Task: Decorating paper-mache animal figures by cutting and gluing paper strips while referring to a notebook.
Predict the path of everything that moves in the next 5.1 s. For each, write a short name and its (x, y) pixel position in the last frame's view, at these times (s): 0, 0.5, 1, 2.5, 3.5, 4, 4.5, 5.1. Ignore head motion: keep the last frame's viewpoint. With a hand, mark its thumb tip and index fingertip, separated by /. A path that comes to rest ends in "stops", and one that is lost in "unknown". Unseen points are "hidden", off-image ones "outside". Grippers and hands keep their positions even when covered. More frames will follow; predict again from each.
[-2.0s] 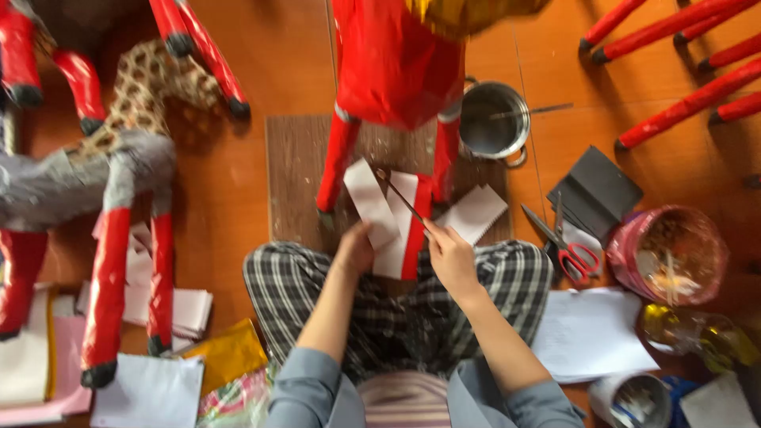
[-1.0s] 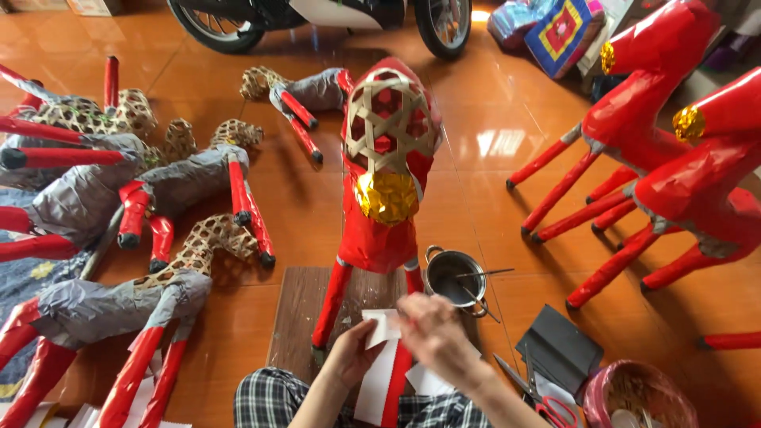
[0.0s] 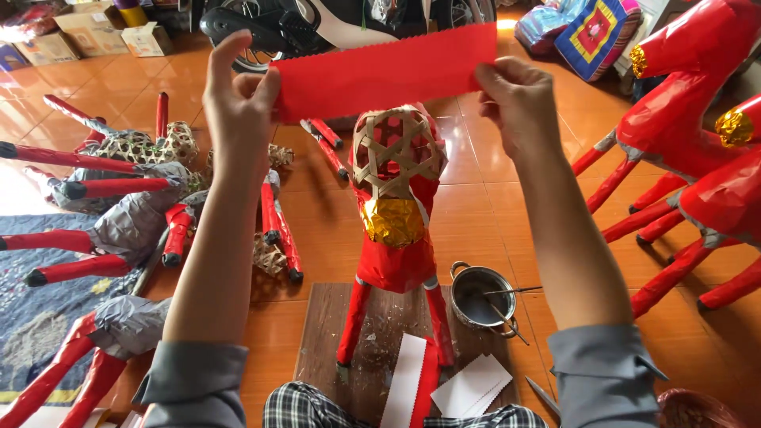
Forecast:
red paper strip with white back: (383, 74) (395, 98) (391, 98) (391, 90) (399, 103) (398, 107) (398, 100) hidden
left hand: (273, 73)/(252, 41) (322, 143)/(342, 135) (306, 146)/(328, 129) (294, 124)/(325, 104) (350, 170)/(350, 160) (372, 192)/(354, 154) (334, 187)/(341, 156) (312, 265)/(310, 243)
right hand: (475, 73)/(476, 75) (463, 131)/(451, 126) (463, 117)/(449, 113) (479, 103)/(456, 84) (455, 155)/(443, 144) (435, 162)/(426, 161) (464, 177)/(449, 158) (462, 295)/(459, 261)

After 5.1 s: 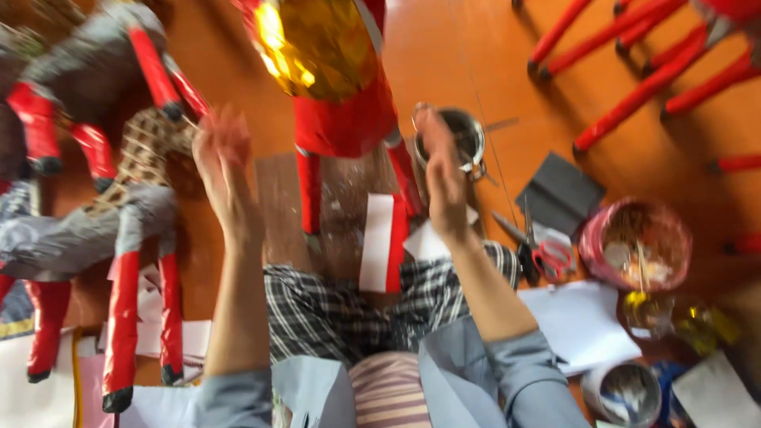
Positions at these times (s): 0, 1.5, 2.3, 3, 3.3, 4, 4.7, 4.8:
thin glue brush: hidden (434, 164) (359, 226) (388, 286) (393, 288) (375, 215) (458, 171) (461, 164)
red paper strip with white back: (377, 243) (372, 232) (366, 235) (368, 233) (366, 233) (370, 242) (347, 225) (350, 231)
left hand: (220, 153)/(208, 119) (354, 257)/(354, 257) (362, 260)/(357, 253) (366, 254)/(367, 255) (362, 254)/(361, 258) (369, 268)/(367, 271) (356, 253)/(363, 233) (353, 237)/(362, 227)
right hand: (438, 161)/(429, 110) (438, 198)/(438, 186) (390, 249)/(379, 238) (412, 312)/(401, 298) (414, 313)/(406, 301) (394, 254)/(386, 233) (471, 208)/(469, 202) (482, 190)/(478, 187)

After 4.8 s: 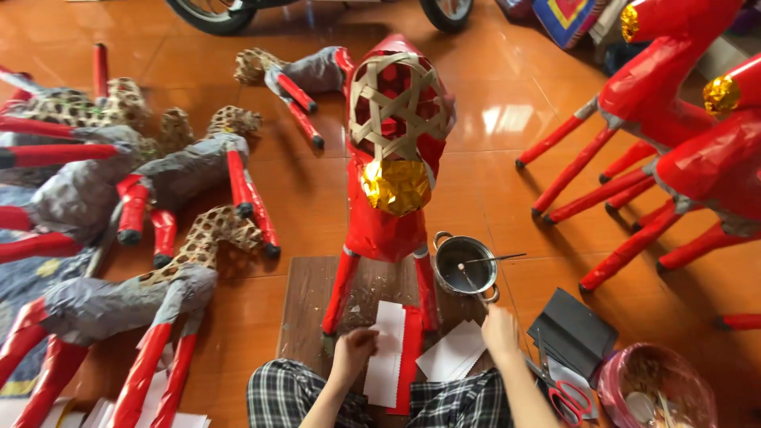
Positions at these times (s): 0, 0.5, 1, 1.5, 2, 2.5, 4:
red paper strip with white back: (366, 338) (369, 325) (408, 281) (388, 57) (392, 71) (392, 70) hidden
left hand: (370, 344)/(379, 335) (377, 312)/(379, 309) (342, 305)/(337, 300) (258, 57)/(275, 7) (307, 113)/(329, 76) (337, 116)/(354, 91) (363, 356)/(355, 358)
right hand: (492, 315)/(488, 312) (391, 345)/(396, 303) (492, 260)/(494, 258) (510, 47)/(507, 11) (462, 90)/(450, 79) (455, 94)/(441, 80) (406, 356)/(411, 336)

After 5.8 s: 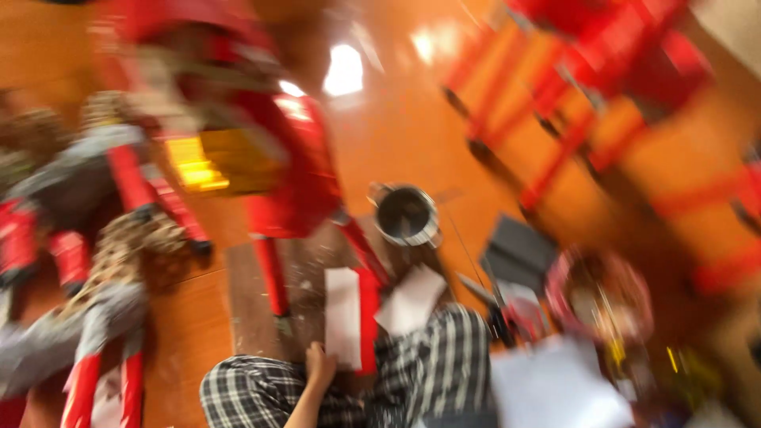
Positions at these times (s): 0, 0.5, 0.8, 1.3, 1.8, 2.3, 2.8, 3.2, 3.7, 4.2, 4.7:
thin glue brush: (406, 238) (406, 238) (406, 238) (406, 238) (406, 238) (408, 224) (392, 240) (409, 231) (332, 300) (345, 331) (366, 365)
red paper strip with white back: (342, 316) (340, 320) (340, 320) (336, 319) (339, 313) (335, 303) (330, 303) (327, 304) (324, 306) (327, 307) (324, 300)
left hand: (334, 352)/(325, 344) (335, 353)/(331, 348) (335, 353)/(333, 349) (340, 347)/(335, 346) (338, 345)/(338, 344) (335, 332)/(334, 337) (333, 331)/(335, 327) (336, 330)/(333, 324) (334, 327)/(333, 324) (343, 341)/(345, 338) (332, 330)/(334, 332)

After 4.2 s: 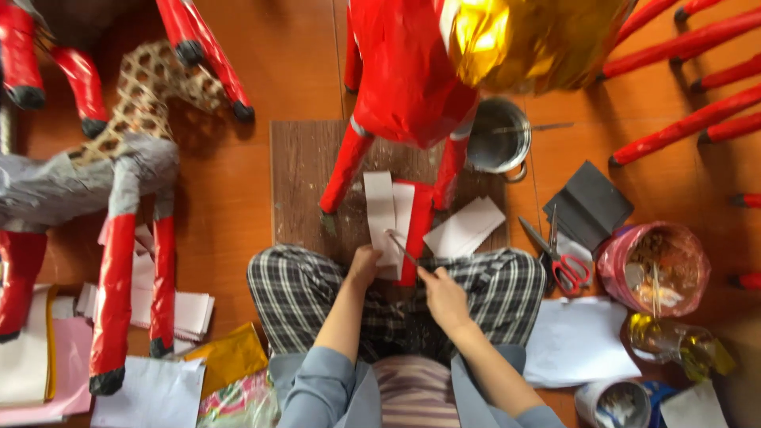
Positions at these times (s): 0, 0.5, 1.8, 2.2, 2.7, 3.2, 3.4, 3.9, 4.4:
thin glue brush: (404, 252) (417, 289) (400, 217) (416, 194) (472, 240) (474, 202) (475, 188) (476, 157) (476, 157)
red paper strip with white back: (380, 219) (381, 212) (390, 230) (394, 232) (406, 186) (420, 202) (447, 230) (549, 219) outside
left hand: (384, 253)/(385, 249) (379, 242)/(376, 242) (389, 254)/(381, 254) (390, 246)/(396, 244) (393, 190)/(401, 177) (402, 203)/(407, 202) (425, 220)/(435, 223) (363, 222)/(365, 216) unknown
right hand: (429, 284)/(416, 269) (433, 317)/(423, 301) (420, 250)/(414, 237) (433, 235)/(430, 217) (483, 270)/(482, 253) (509, 195)/(524, 163) (474, 242)/(475, 243) outside outside

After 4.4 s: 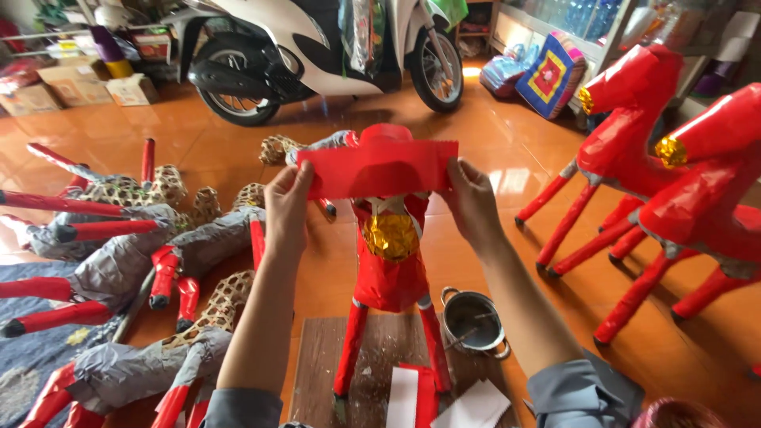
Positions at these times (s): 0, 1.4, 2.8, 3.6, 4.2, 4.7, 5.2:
thin glue brush: (461, 338) (461, 338) (461, 338) (461, 338) (459, 334) (485, 330) (454, 339)
red paper strip with white back: (378, 169) (391, 171) hidden hidden (385, 187) stops
red paper strip with white back: (402, 398) (402, 398) (401, 411) (391, 395) (389, 417) (386, 409) (386, 406)
left hand: (309, 160)/(319, 177) (353, 177)/(344, 157) (365, 423)/(370, 418) (383, 418)/(385, 427) outside outside/(387, 423) outside/(388, 420)
right hand: (450, 155)/(442, 172) (436, 176)/(440, 153) outside outside/(385, 427) (460, 345)/(458, 336) (490, 350)/(490, 337) (463, 367)/(462, 359)

